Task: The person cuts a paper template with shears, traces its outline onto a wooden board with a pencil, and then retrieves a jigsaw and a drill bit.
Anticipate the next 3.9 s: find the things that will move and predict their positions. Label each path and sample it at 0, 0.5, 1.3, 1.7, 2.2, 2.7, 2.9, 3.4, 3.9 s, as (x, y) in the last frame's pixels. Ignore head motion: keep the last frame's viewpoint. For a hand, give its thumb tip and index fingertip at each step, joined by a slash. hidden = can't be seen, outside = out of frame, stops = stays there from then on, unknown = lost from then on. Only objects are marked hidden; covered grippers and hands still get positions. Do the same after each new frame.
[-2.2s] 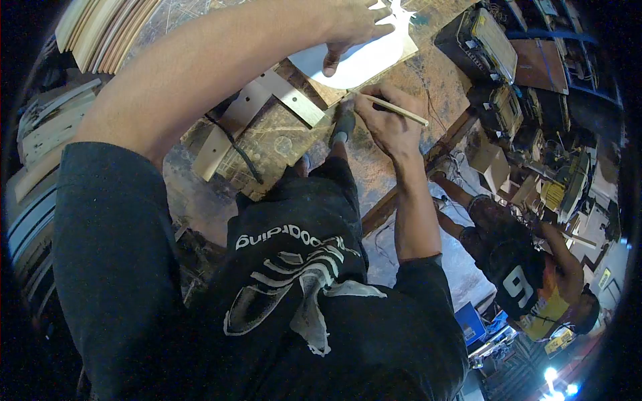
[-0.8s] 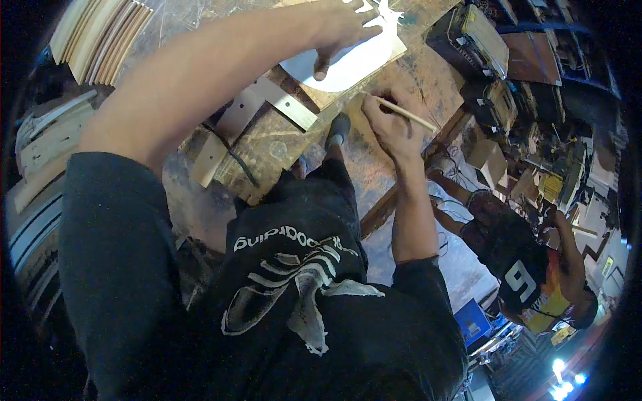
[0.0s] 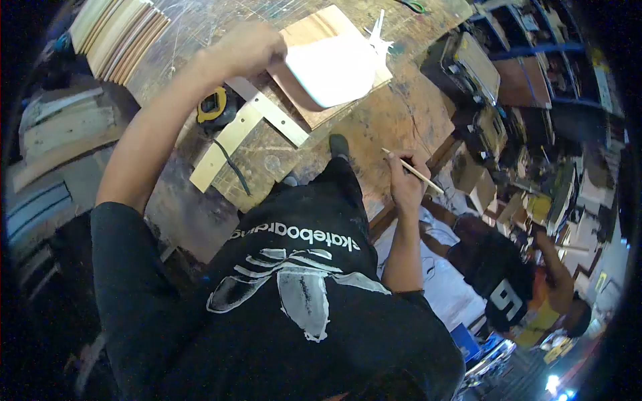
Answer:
white paper template: (332, 70) (205, 37) (184, 51) stops
wooden pencil: (413, 171) (485, 76) (547, 79) (570, 77) (540, 64) hidden hidden hidden (539, 91)
square wooden board: (327, 68) (327, 68) (327, 64) (338, 56) (350, 56) (363, 51) (363, 52) (329, 63) (326, 64)
left hand: (269, 55)/(277, 51) (222, 51)/(211, 40) (310, 130)/(284, 118) (304, 124)/(286, 112) (340, 138)/(316, 122) (361, 130)/(332, 115) (356, 132)/(332, 117) (333, 125)/(303, 116) (318, 133)/(300, 120)
right hand: (392, 155)/(394, 157) (437, 79)/(430, 74) (405, 83)/(383, 67) (419, 67)/(393, 47) (421, 57)/(399, 44) (425, 39)/(402, 27) (425, 39)/(404, 28) (395, 77)/(385, 57) (389, 86)/(382, 67)

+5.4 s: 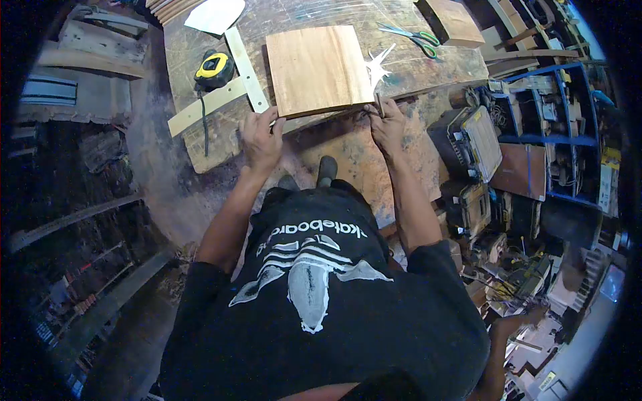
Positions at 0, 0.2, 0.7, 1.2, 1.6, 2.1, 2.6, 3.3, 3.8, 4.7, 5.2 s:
wooden pencil: (380, 105) (379, 105) (379, 105) (392, 98) (368, 28) (354, 35) stops
right hand: (370, 108)/(369, 103) (370, 110)/(368, 103) (373, 113)/(369, 101) (380, 107)/(386, 98) (364, 38)/(380, 27) (446, 139)/(452, 130) (498, 156)/(501, 151) (516, 115)/(519, 108) (520, 104)/(522, 99) (500, 13)/(497, 7) outside

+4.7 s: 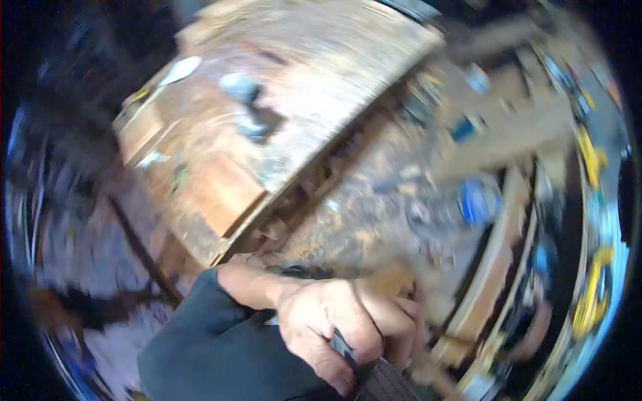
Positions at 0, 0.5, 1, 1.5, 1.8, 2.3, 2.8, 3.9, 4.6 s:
left hand: (330, 387)/(358, 372) (394, 185)/(428, 150) (456, 91)/(457, 85) (521, 48)/(525, 59) (484, 69)/(483, 63) (465, 40)/(462, 42) (481, 45)/(480, 46) (503, 16)/(505, 18) (502, 17)/(503, 19)
right hand: (405, 278)/(415, 269) (407, 207)/(410, 196) (422, 162)/(422, 154) (470, 128)/(470, 125) (482, 141)/(483, 139) (490, 99)/(491, 100) (491, 89)/(491, 91) (498, 72)/(498, 74) (497, 60)/(497, 60)

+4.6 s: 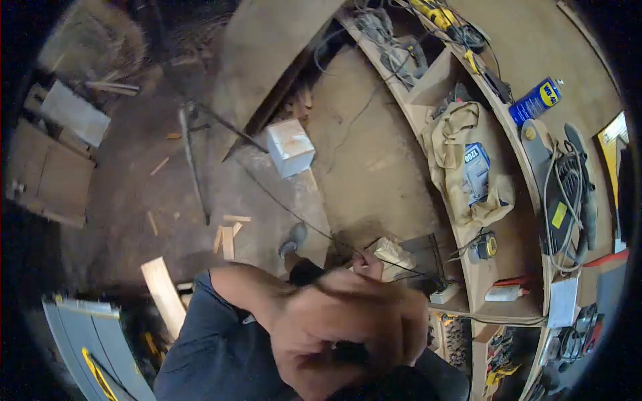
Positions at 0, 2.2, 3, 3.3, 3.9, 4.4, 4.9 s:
grey and yellow corded jigsaw: hidden hidden (441, 0) (436, 81) (330, 390) outside (411, 380)

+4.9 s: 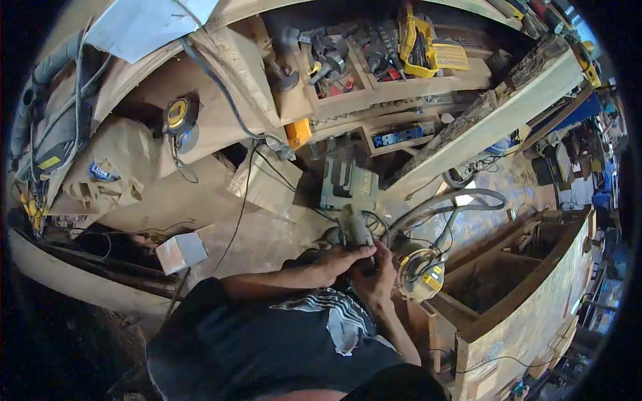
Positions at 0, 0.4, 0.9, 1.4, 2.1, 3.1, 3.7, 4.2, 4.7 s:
grey and yellow corded jigsaw: (354, 231) (350, 234) (318, 261) (315, 288) (306, 281) (306, 283) (294, 262) (286, 249) (287, 254)
blue blade packet: (399, 135) (399, 135) (399, 135) (392, 123) (409, 105) (399, 138) stops
left hand: (372, 250)/(369, 246) (356, 243)/(362, 240) (310, 264)/(315, 257) (301, 293)/(311, 280) (287, 291)/(297, 282) (291, 288)/(298, 274) (281, 266)/(290, 254) (275, 251)/(282, 238) (272, 258)/(281, 247)
right hand: (357, 264)/(378, 243) (360, 267)/(360, 232) (413, 163)/(410, 147) (412, 129)/(403, 115) (418, 110)/(417, 100) (420, 148)/(425, 130) (446, 66)/(446, 53) (425, 32)/(421, 31) (430, 37)/(418, 32)

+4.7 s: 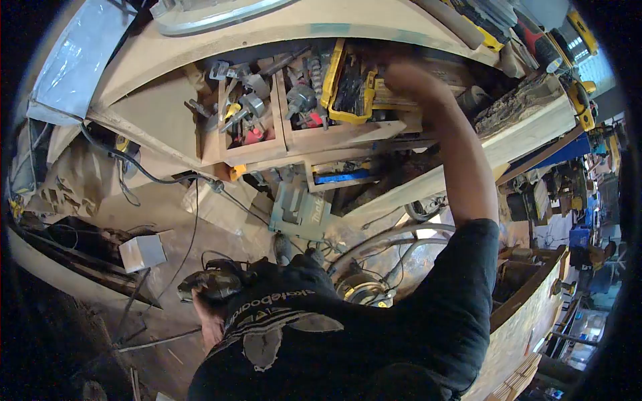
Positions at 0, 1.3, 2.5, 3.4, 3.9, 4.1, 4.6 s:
grey and yellow corded jigsaw: (212, 283) (211, 276) (228, 276) (226, 270) (221, 275) (221, 274) (221, 283)
yellow drill bit case: (351, 83) (382, 64) (388, 61) (371, 63) (357, 67) (360, 65) (350, 60)
yellow DeWalt bit pack: (396, 97) (385, 93) (373, 98) stops
left hand: (198, 285)/(208, 275) (195, 279)/(207, 268) (206, 271)/(220, 264) (207, 272)/(222, 263) (204, 275)/(217, 265) (204, 276)/(217, 265) (209, 284)/(216, 274)
right hand: (377, 70)/(366, 64) (400, 70)/(395, 61) (371, 90)/(372, 70) (394, 76)/(386, 64) (376, 81)/(371, 69) (383, 80)/(374, 71) (394, 81)/(383, 69)

